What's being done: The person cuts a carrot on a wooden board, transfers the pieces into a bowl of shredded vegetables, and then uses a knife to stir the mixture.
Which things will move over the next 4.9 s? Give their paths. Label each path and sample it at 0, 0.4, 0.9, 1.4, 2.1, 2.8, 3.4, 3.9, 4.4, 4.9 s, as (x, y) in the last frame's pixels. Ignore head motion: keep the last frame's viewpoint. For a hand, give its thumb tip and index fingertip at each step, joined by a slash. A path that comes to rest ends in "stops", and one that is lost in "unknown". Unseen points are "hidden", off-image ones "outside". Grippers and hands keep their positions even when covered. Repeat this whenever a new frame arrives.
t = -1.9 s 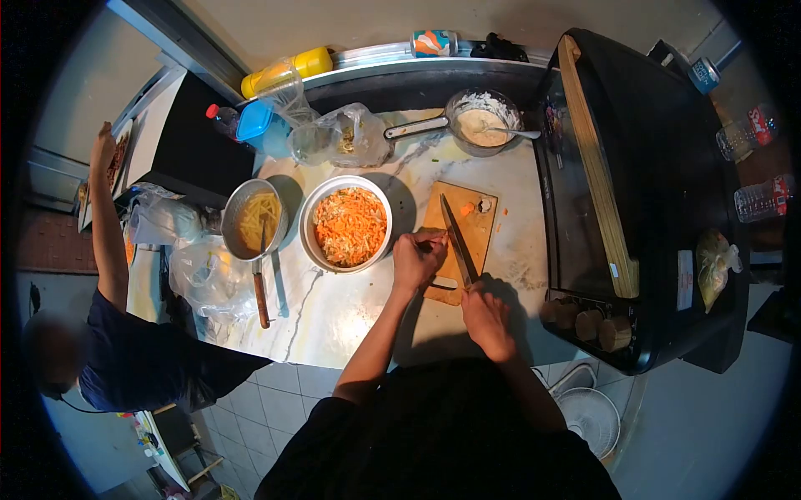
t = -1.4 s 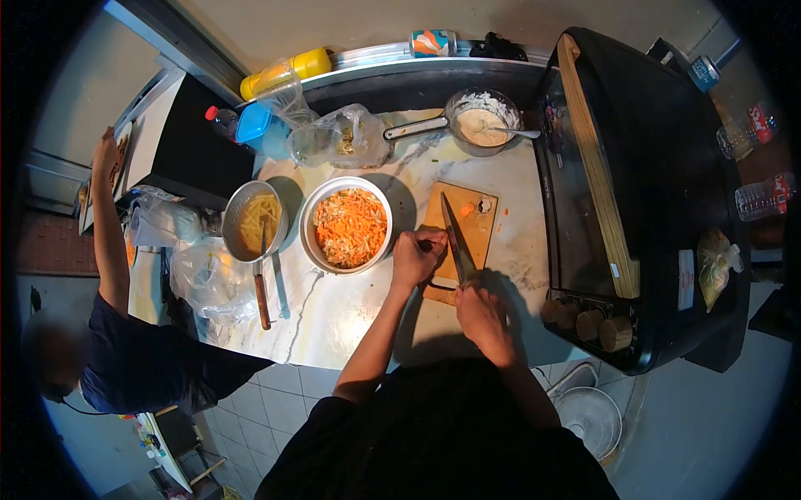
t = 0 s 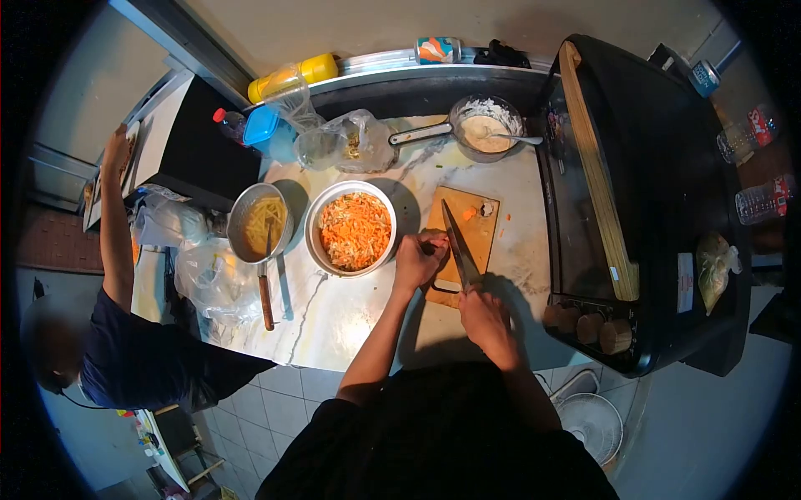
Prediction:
left hand: (443, 242)/(441, 235) (443, 245)/(438, 235) (438, 246)/(436, 234) (441, 244)/(437, 234) (441, 245)/(439, 237) (439, 243)/(437, 234) (443, 249)/(443, 233) (451, 257)/(451, 237) (449, 252)/(451, 243) (430, 237)/(430, 228)
right hand: (461, 292)/(471, 298) (465, 299)/(471, 298) (462, 297)/(475, 291) (467, 297)/(477, 297) (465, 302)/(473, 301) (472, 299)/(485, 299) (480, 298)/(488, 301) (470, 303)/(477, 306) (474, 303)/(479, 310) (469, 298)/(474, 303)

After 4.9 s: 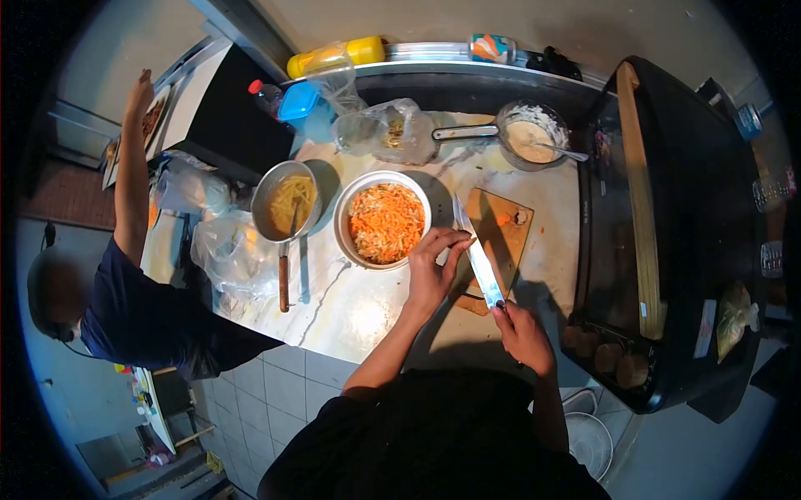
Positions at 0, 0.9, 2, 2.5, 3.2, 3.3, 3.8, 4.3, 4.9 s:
kitchen knife: (479, 259) (468, 245) (521, 259) (489, 267) (495, 256) stops
carrot piece: (503, 220) (503, 220) hidden (469, 244) (477, 248) stops
left hand: (464, 241)/(466, 233) (398, 221)/(397, 217) (491, 242)/(499, 228) (468, 246)/(471, 230) (474, 251)/(479, 244) stops
right hand: (495, 308)/(498, 313) (480, 283)/(495, 292) (523, 299)/(528, 314) (495, 306)/(501, 317) (497, 298)/(503, 303) (497, 296)/(504, 299) (495, 296)/(505, 299) (488, 298)/(499, 300) (494, 294)/(507, 292)

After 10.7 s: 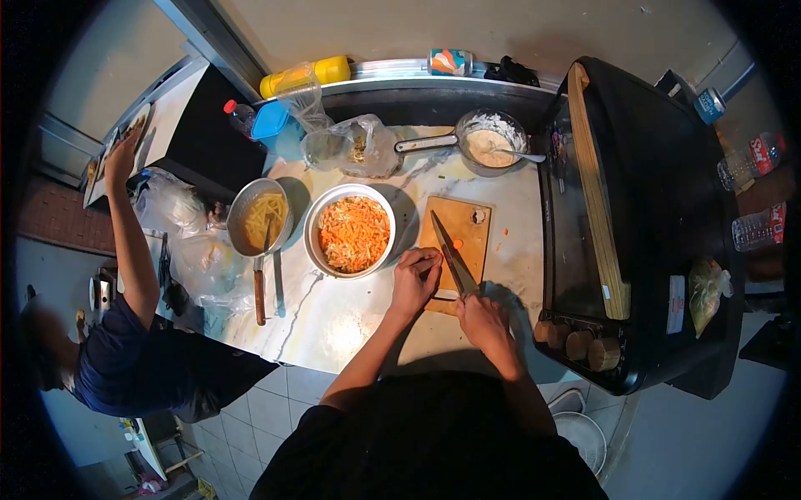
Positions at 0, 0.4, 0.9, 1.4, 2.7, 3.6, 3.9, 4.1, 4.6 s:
kitchen knife: (452, 260) (450, 259) (451, 259) (460, 262) (452, 268) (394, 247) (463, 252) (475, 261) (469, 256)
carrot piece: (457, 244) (457, 244) (457, 244) (457, 244) (457, 244) (457, 244) (457, 244) (454, 242) (434, 249)
left hand: (438, 260)/(438, 253) (437, 261)/(439, 252) (436, 261)/(439, 252) (435, 260)/(434, 249) (435, 255)/(433, 243) (361, 239)/(355, 224) (436, 263)/(437, 243) (455, 255)/(453, 239) (430, 257)/(431, 247)
right hand: (457, 299)/(466, 304) (456, 304)/(463, 309) (457, 301)/(472, 300) (466, 302)/(478, 300) (460, 308)/(467, 316) (416, 285)/(432, 291) (470, 296)/(479, 306) (480, 303)/(487, 312) (474, 298)/(482, 308)

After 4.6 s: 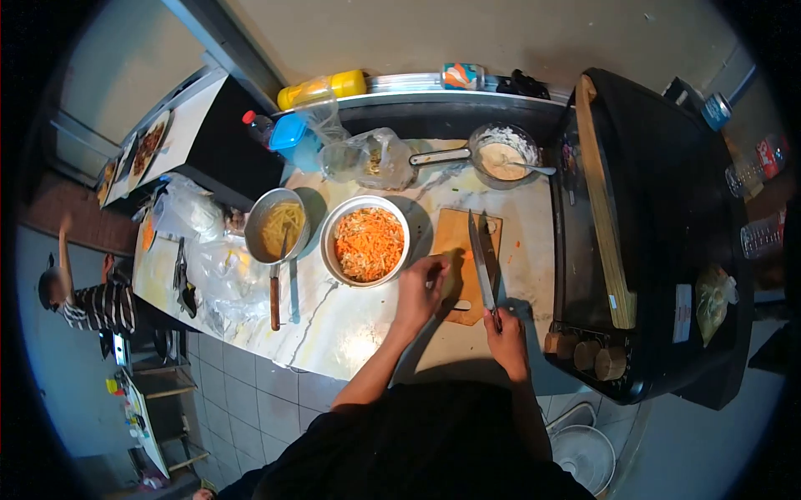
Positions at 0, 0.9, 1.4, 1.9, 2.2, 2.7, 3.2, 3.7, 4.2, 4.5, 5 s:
kitchen knife: (481, 267) (488, 267) (475, 267) (443, 289) (453, 291) (485, 286) (476, 280) stops
carrot piece: (447, 260) (469, 246) (457, 267) (428, 281) (435, 285) (454, 269) stops
left hand: (442, 268)/(444, 258) (469, 261)/(471, 244) (458, 268)/(455, 265) (434, 278)/(436, 267) (436, 286)/(439, 273) (455, 265)/(453, 260) stops
right hand: (485, 309)/(493, 318) (485, 303)/(493, 319) (475, 304)/(482, 317) (447, 330)/(456, 338) (455, 330)/(463, 340) (485, 316)/(493, 321) (477, 317)/(486, 317) (477, 315)/(484, 313) (472, 315)/(479, 316) (473, 317)/(481, 319) (480, 313)/(491, 311)

